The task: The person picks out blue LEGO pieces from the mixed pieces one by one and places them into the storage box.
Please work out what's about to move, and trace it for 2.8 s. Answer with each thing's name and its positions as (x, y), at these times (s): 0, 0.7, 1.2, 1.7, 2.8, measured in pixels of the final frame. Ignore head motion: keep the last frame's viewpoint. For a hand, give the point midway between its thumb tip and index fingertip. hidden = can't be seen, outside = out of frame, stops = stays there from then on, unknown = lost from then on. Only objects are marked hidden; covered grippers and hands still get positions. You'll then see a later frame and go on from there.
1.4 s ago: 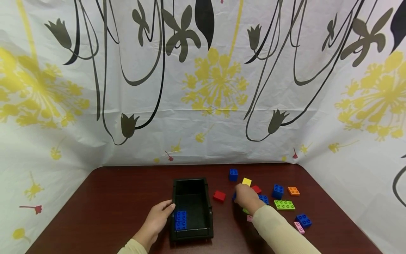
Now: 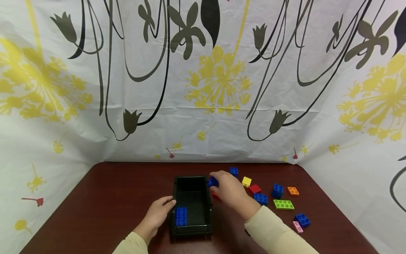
small blue square brick: (213, 182) (192, 184) (186, 188) (182, 191) hidden
right hand: (214, 182) (193, 184) (187, 188) (185, 192) (183, 199)

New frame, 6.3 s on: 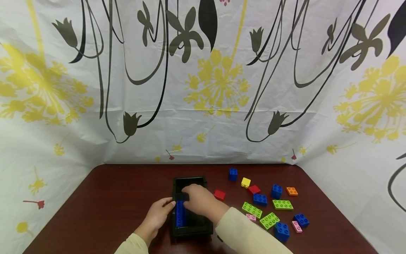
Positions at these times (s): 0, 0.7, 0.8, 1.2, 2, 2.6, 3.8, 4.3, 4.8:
tall blue square brick: (282, 231) (282, 231) (282, 231) (282, 231) (281, 231) (281, 231) (280, 230) (276, 228) (257, 216)
right hand: (187, 198) (202, 206) (205, 205) (226, 208) (267, 217) (278, 224) (282, 231) (275, 228) (257, 217)

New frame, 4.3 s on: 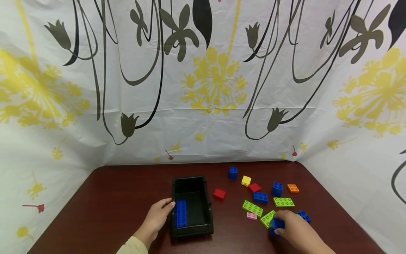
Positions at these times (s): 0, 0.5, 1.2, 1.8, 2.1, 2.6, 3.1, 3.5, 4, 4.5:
tall blue square brick: (277, 227) (257, 216) (230, 209) (204, 204) (194, 201) (185, 194) (181, 190) (178, 190) (177, 190) hidden
right hand: (276, 227) (258, 216) (231, 211) (206, 204) (195, 202) (185, 194) (184, 189) stops

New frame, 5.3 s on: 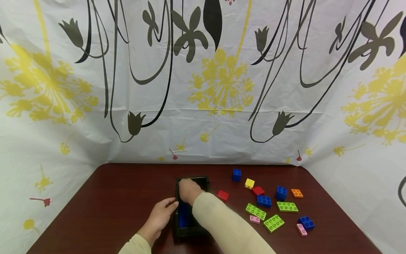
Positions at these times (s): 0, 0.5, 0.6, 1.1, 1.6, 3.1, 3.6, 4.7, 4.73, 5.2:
right hand: (185, 192) (185, 194) (185, 195) (185, 197) (186, 192) (252, 186) (263, 196) (267, 201) stops

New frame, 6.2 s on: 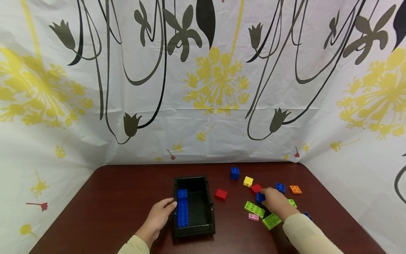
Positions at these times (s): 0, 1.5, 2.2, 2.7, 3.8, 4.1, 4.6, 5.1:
blue rectangular brick: (261, 198) (238, 192) (215, 196) (203, 201) (193, 207) (192, 208) (191, 213) (190, 216)
right hand: (265, 200) (240, 195) (218, 198) (207, 202) (197, 209) (197, 210) (198, 216) (198, 219)

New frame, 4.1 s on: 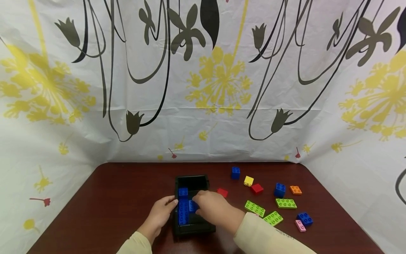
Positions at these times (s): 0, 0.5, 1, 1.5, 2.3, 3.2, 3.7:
blue rectangular brick: (193, 206) (192, 211) (192, 214) (191, 217) stops
right hand: (198, 208) (199, 213) (199, 217) (199, 219) stops

